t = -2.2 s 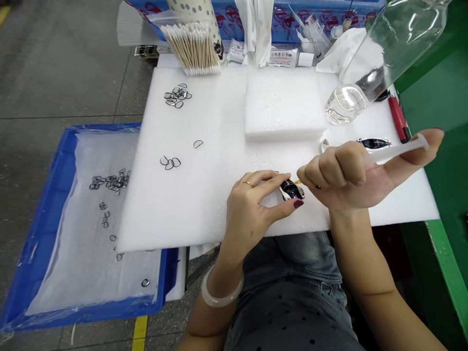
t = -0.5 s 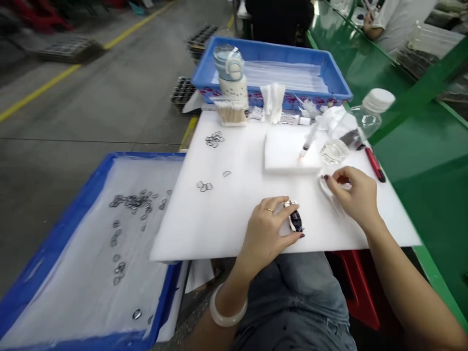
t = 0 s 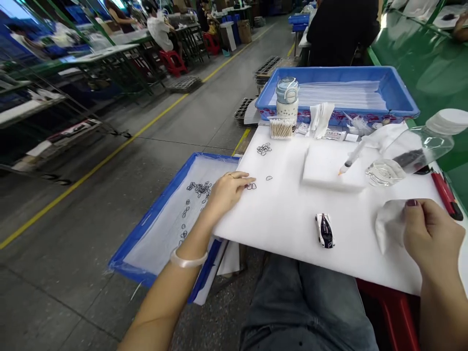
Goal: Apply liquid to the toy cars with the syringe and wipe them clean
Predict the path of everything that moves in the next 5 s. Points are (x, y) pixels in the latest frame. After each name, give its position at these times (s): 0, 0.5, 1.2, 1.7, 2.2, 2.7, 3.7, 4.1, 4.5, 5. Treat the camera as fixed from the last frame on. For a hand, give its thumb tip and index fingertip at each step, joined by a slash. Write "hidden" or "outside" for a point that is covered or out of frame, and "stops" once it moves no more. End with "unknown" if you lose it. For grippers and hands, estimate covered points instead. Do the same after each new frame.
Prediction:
white wiping cloth: (391, 221) (389, 237) (360, 231) (334, 226) (380, 235) (392, 239) (352, 235) (351, 235) (355, 236) (355, 242)
small black-rimmed clear window piece: hidden hidden (319, 219) (310, 219) (310, 222) (311, 221) hidden hidden hidden hidden
left hand: (242, 183)/(254, 181) (269, 206)/(272, 210) (317, 217)/(317, 217) (314, 219)/(314, 217) (315, 221)/(315, 219) (314, 221)/(315, 217) (320, 233)/(323, 224) (320, 232)/(324, 224) (321, 242)/(328, 218) (317, 231)/(325, 220)
right hand: (410, 203)/(406, 216) (398, 213)/(393, 222) unknown

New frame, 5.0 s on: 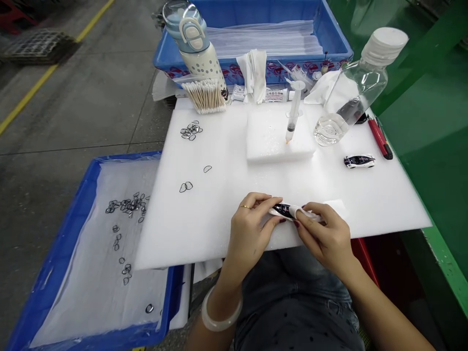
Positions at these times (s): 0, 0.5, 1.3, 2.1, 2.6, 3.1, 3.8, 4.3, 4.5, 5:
clear plastic syringe: (295, 110) (295, 110) (295, 110) (295, 110) (295, 110) (348, 123) (328, 188) (328, 190) (328, 192) (319, 192)
black and white toy car: (284, 211) (286, 213) (299, 204) outside stops
black and white toy car: (359, 162) (359, 162) (359, 162) (355, 161) (282, 214) (288, 213) (287, 205) stops
white wiping cloth: (316, 212) (310, 186) stops
left hand: (279, 213)/(283, 199) (278, 212)/(283, 198) (268, 205)/(272, 195) (280, 214)/(276, 198) (286, 226)/(279, 192) (288, 223)/(287, 200) (289, 211)/(289, 200) stops
right hand: (301, 223)/(292, 216) (310, 211)/(299, 200) (314, 204)/(313, 174) (341, 166)/(366, 141) (284, 165)/(281, 149) (299, 133)/(288, 133) (402, 144)/(331, 204) (403, 151)/(330, 208) (386, 153)/(330, 209) (362, 160)/(330, 216)

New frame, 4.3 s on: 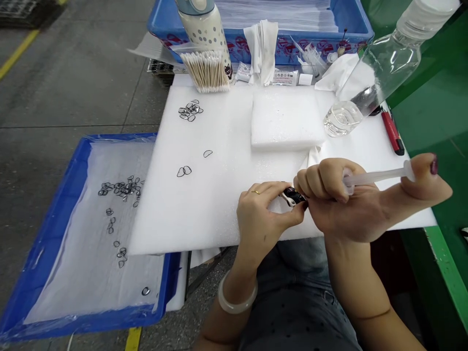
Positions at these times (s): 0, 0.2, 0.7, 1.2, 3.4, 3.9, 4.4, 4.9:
clear plastic syringe: (350, 180) (350, 182) (343, 180) (287, 96) stops
white wiping cloth: (313, 156) (313, 156) (313, 156) (313, 156) hidden (401, 122) (429, 87) outside
clear plastic bottle with white cap: (380, 73) (380, 73) (380, 73) (380, 73) hidden (447, 90) (412, 81) (364, 68)
left hand: (295, 202)/(295, 191) (295, 202)/(296, 191) (298, 202)/(295, 190) (290, 212)/(292, 190) (223, 187)/(242, 186) (232, 186)/(246, 187) (288, 201)/(288, 195) (265, 200)/(272, 192)
right hand: (463, 133)/(348, 201) (437, 136)/(348, 202) (420, 139)/(351, 209) (359, 91)/(340, 120) unknown

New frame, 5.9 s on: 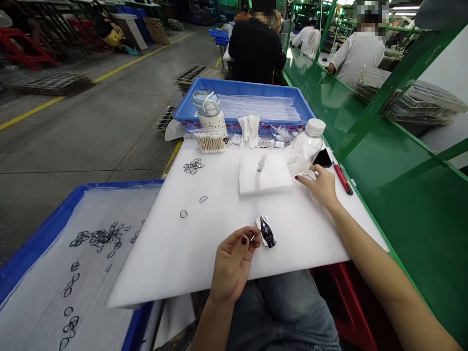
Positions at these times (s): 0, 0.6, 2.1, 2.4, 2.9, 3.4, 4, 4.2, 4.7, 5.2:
white wiping cloth: (309, 175) (249, 237) (303, 222) (294, 228) (290, 228) (293, 230) (297, 233) (298, 227) (298, 231) (304, 214)
small black-rimmed clear window piece: (252, 238) (243, 243) hidden hidden hidden hidden hidden hidden hidden hidden
left hand: (250, 236)/(255, 232) (249, 242)/(250, 238) (268, 238)/(270, 233) (268, 238)/(266, 228) (263, 235)/(262, 226) (266, 245)/(270, 218) (268, 241)/(266, 228) (269, 242)/(266, 227) (267, 241)/(266, 227) (271, 256)/(264, 224)
right hand: (299, 176)/(308, 174) (258, 247)/(248, 242) (294, 219)/(299, 225) (276, 229)/(279, 233) (275, 231)/(277, 234) (286, 231)/(283, 231) (277, 240)/(272, 234) (279, 228)/(276, 224) (279, 240)/(274, 235) (300, 218)/(294, 209)

